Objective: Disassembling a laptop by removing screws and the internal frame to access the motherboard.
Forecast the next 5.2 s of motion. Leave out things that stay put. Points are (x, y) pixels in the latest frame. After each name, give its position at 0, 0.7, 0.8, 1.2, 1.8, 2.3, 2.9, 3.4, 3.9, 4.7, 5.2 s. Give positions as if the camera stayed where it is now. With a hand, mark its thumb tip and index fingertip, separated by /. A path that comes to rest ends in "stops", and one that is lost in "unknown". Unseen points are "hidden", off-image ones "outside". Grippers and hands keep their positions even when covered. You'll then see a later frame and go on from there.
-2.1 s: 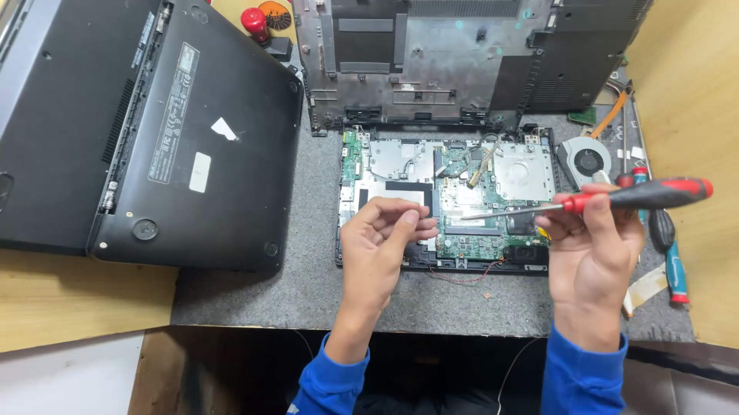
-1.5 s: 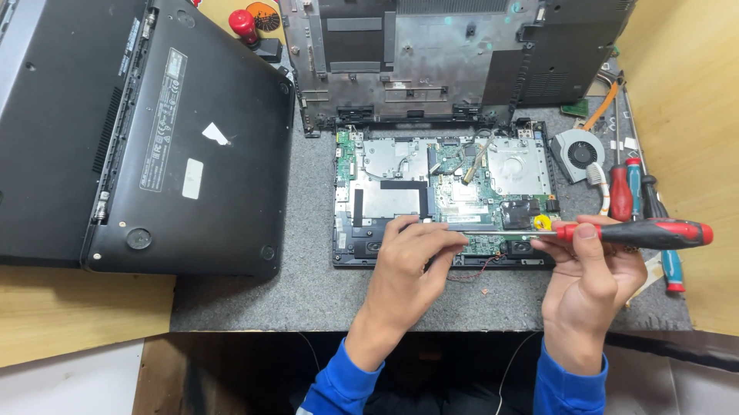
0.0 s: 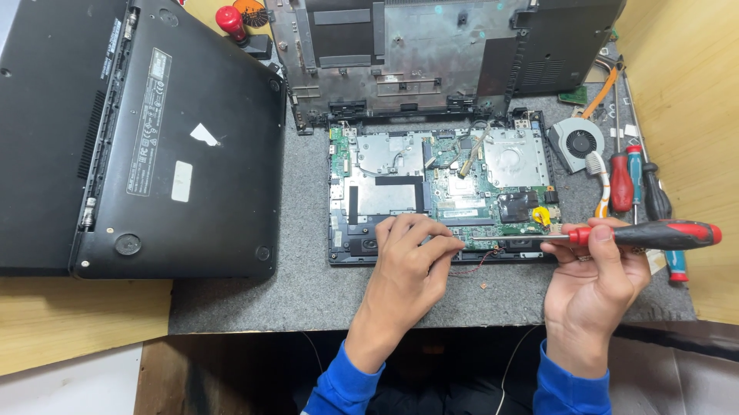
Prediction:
left hand: (452, 250)/(461, 246) (450, 251)/(457, 245) (448, 251)/(455, 246) (444, 249)/(453, 245) (420, 244)/(431, 230) (434, 258)/(439, 249) (444, 270)/(454, 267) (429, 282)/(450, 273) (432, 273)/(445, 271) (443, 270)/(451, 270) (428, 246)/(439, 245)

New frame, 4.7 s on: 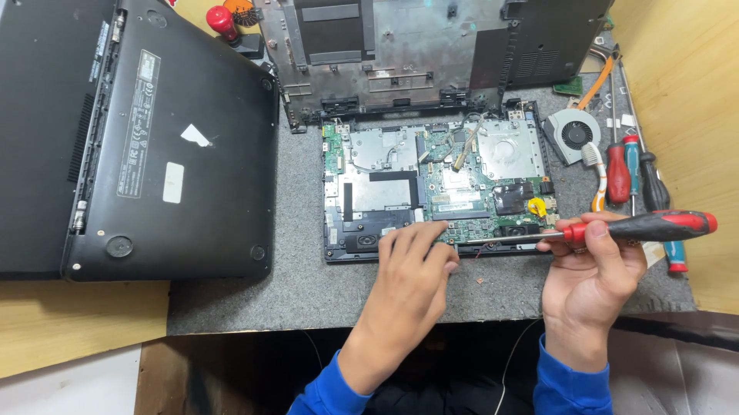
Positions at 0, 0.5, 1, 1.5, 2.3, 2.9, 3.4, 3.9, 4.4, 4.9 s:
large red and black screwdriver: (605, 231) (605, 233) (602, 233) (591, 231) (589, 234) (593, 235) (593, 236) (589, 234) (590, 243) (590, 258)
left hand: (444, 264)/(451, 264) (428, 241)/(439, 240) (416, 236)/(440, 239) (421, 232)/(436, 241) (440, 240)/(441, 241) (439, 240)/(440, 241) (438, 242)/(441, 241) (439, 242)/(442, 241) (443, 242)/(441, 243) (440, 237)/(437, 239)
right hand: (594, 225)/(590, 218) (593, 228)/(587, 221) (591, 228)/(586, 221) (573, 225)/(568, 219) (568, 229)/(566, 223) (572, 230)/(572, 222) (574, 231)/(573, 224) (568, 230)/(566, 224) (561, 239)/(564, 230) (555, 253)/(566, 242)

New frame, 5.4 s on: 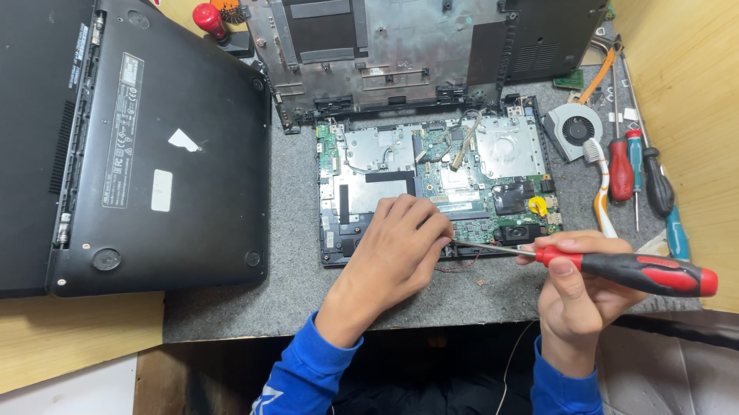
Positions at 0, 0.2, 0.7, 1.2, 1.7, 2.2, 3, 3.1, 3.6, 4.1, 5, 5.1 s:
large red and black screwdriver: (592, 263) (600, 256) (610, 251) (612, 248) (612, 248) (613, 248) (616, 249) (615, 249) (617, 248) (607, 252) (560, 205) (551, 201)
left hand: (443, 239)/(440, 238) (441, 245)/(442, 239) (448, 252)/(445, 255) (449, 238)/(444, 239) (449, 240)/(447, 242) (449, 239)/(448, 240) (446, 240)/(446, 240) (446, 239)/(445, 240) (445, 240)/(447, 245) (451, 245)/(456, 243) (451, 248)/(465, 240) (448, 244)/(465, 235)
right hand: (556, 259)/(566, 242) (569, 251)/(581, 241) (587, 247)/(588, 236) (596, 241)/(596, 236) (596, 242)/(593, 241) (595, 242)/(590, 239) (598, 243)/(594, 238) (597, 243)/(595, 238) (599, 244)/(595, 239) (582, 248)/(587, 238) (504, 204)/(525, 213) (496, 198)/(523, 213)

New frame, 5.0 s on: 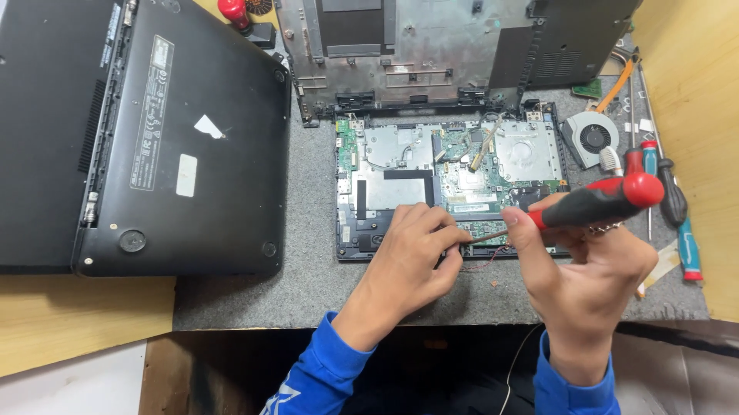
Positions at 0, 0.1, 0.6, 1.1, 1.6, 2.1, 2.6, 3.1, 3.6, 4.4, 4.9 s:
large red and black screwdriver: (566, 212) (557, 207) (535, 205) (562, 217) (541, 210) (533, 213) (516, 191) (531, 197) (527, 204) (544, 200) (546, 219)
left hand: (454, 249)/(468, 242) (451, 245)/(468, 237) (488, 234)/(495, 218) (506, 247)/(508, 232) (499, 242)/(489, 228) (481, 229)/(482, 226) (488, 228)/(492, 224) (498, 242)/(501, 219) (490, 233)/(491, 230) (495, 235)/(506, 223) (496, 237)/(515, 235)
right hand: (510, 208)/(530, 218) (502, 202)/(528, 218) (491, 202)/(515, 209) (516, 216)/(550, 218) (493, 213)/(521, 210) (482, 220)/(522, 205) (499, 217)/(496, 182) (503, 216)/(512, 204) (498, 223)/(515, 205) (513, 219)/(516, 192) (511, 228)/(518, 210)

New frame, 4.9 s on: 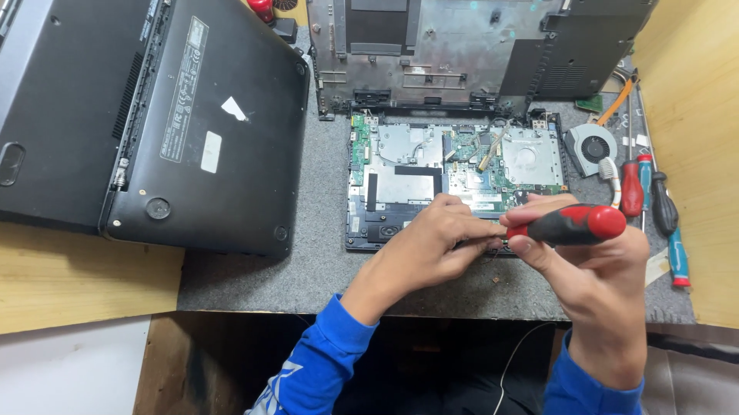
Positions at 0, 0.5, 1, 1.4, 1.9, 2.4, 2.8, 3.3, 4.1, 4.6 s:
large red and black screwdriver: (545, 228) (553, 209) (691, 262) (611, 235) (559, 232) (563, 231) stops
open laptop chassis with motherboard: (457, 184) (457, 184) (457, 184) (457, 184) (426, 201) (432, 197) (435, 202) stops
laptop bottom cover with metallic inside: (471, 52) (471, 52) (471, 52) (471, 52) (471, 52) (471, 52) (471, 52) (446, 39) (567, 58) (567, 58)
slim black laptop: hidden hidden hidden hidden hidden hidden hidden hidden (381, 40) (421, 40)
left hand: (494, 246)/(512, 245) (486, 240)/(508, 229) (472, 259)/(474, 218) (453, 270)/(457, 221) (453, 273)/(456, 226) (461, 253)/(468, 220) (340, 57)/(290, 12) (349, 55)/(325, 58) (400, 69)/(324, 25) (433, 70)/(391, 40)
right hand: (510, 236)/(518, 219) (522, 224)/(524, 195) (717, 246)/(676, 252) (595, 239)/(586, 234) (542, 225)/(560, 236) (552, 223)/(561, 234) (554, 231)/(569, 231) (549, 233)/(562, 234) (553, 235)/(561, 243) (552, 234)/(561, 246)

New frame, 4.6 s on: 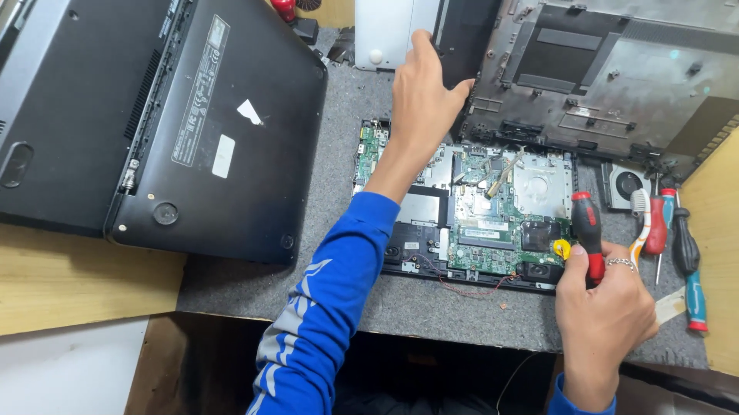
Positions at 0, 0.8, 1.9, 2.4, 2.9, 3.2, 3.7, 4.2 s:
large red and black screwdriver: (592, 247) (592, 249) (591, 250) (626, 252) (696, 226) (685, 241) (677, 254) (663, 261)
left hand: (472, 80)/(433, 47) (329, 105)/(334, 54) (330, 78)/(341, 83) (372, 66)/(370, 84) (498, 144)/(498, 158) (510, 158)/(529, 158) (537, 168)/(524, 182) (537, 160)/(527, 191)
right hand: (580, 253)/(587, 264) (581, 255)/(590, 256) (581, 257)/(592, 253) (607, 232)/(632, 240) (712, 222)/(721, 221) (688, 237)/(698, 234) (669, 244)/(693, 250) (661, 259)/(683, 256)

